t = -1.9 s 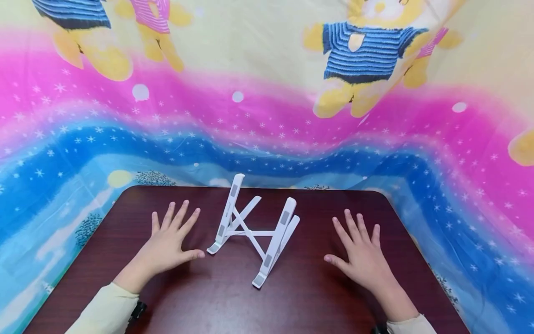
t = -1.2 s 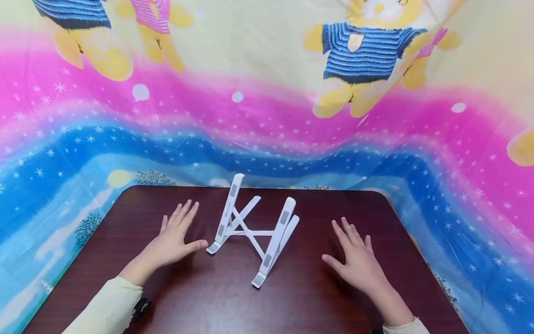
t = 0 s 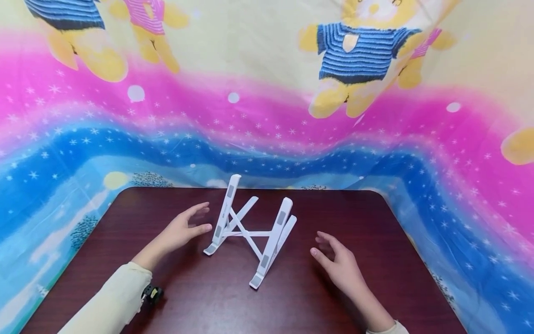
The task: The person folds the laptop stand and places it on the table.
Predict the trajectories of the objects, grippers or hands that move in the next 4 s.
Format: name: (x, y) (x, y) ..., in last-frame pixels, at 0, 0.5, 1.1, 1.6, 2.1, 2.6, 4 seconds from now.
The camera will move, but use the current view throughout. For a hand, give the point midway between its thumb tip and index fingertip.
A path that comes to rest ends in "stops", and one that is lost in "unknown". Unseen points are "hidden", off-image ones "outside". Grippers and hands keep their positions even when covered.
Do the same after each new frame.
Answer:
left hand: (212, 215) (215, 215) (221, 218) (225, 219) (225, 221) (225, 223) (227, 232)
right hand: (317, 242) (303, 245) (288, 247) (278, 251) (275, 251) (274, 251) (285, 243)

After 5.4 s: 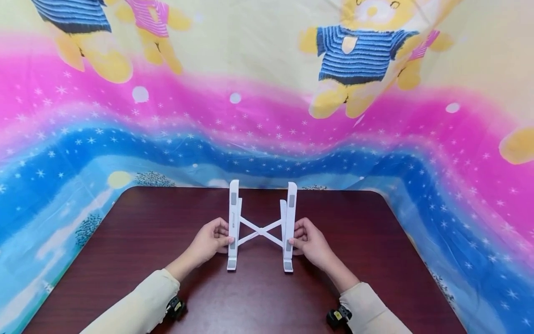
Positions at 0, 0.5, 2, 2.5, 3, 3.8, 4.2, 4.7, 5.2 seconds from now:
white folding laptop stand: (261, 231) (262, 230) (265, 223) (266, 221) (267, 219) stops
left hand: (235, 237) (236, 236) (245, 235) (248, 234) (251, 234) (256, 233) (258, 233) stops
right hand: (293, 236) (293, 236) (289, 236) (288, 235) (286, 235) (283, 234) stops

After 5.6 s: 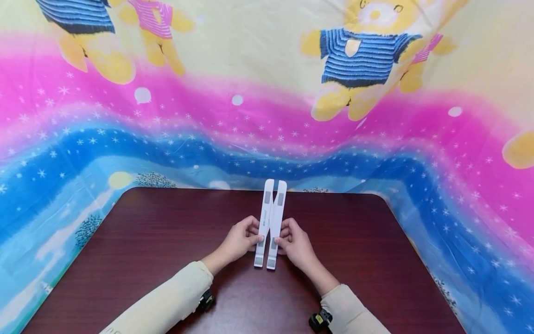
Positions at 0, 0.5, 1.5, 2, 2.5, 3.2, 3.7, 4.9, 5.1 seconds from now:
white folding laptop stand: (271, 222) (270, 224) (270, 224) (270, 223) (276, 226) (276, 227) (283, 227) (287, 231) (288, 232)
left hand: (265, 235) (266, 235) (265, 251) (262, 255) (263, 252) (266, 260) (264, 256) stops
right hand: (279, 235) (276, 234) (289, 193) (282, 188) (293, 192) (291, 190) (300, 195) (308, 203) (310, 204)

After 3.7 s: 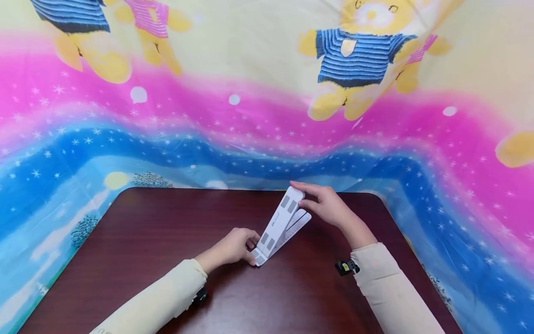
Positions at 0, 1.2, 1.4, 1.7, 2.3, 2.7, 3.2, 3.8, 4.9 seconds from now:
white folding laptop stand: (280, 226) (285, 230) (286, 231) stops
left hand: (261, 255) (262, 253) (262, 251) (261, 248) (261, 242) (280, 228) (309, 207) stops
right hand: (297, 194) (305, 202) (306, 204) (309, 207) (309, 208) (321, 217) (329, 238) (330, 246) (325, 256)

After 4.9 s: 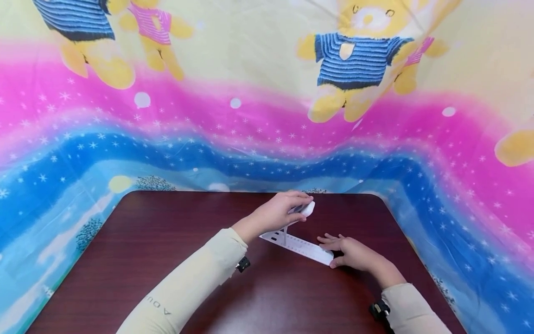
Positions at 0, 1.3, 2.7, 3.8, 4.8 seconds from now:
white folding laptop stand: (290, 234) (291, 234) (285, 238) (280, 239) (276, 239)
left hand: (314, 210) (303, 208) (296, 208) (288, 211) (279, 211)
right hand: (326, 257) (315, 265) (294, 259) (287, 256) (286, 246)

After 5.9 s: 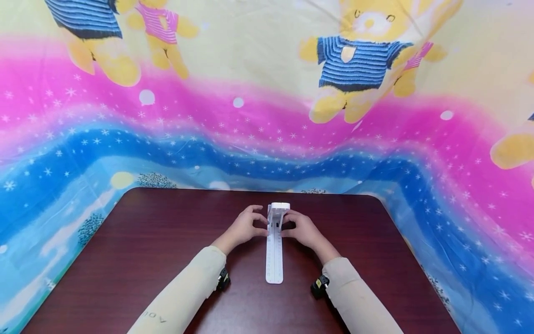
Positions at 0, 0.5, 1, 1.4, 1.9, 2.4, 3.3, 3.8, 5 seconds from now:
left hand: (271, 230) (272, 235) (273, 235) (274, 230) (273, 227) (272, 221) (276, 213) (275, 214) (274, 229)
right hand: (282, 230) (280, 231) (280, 232) (281, 230) (280, 225) (283, 221) (285, 215) (284, 216) (284, 228)

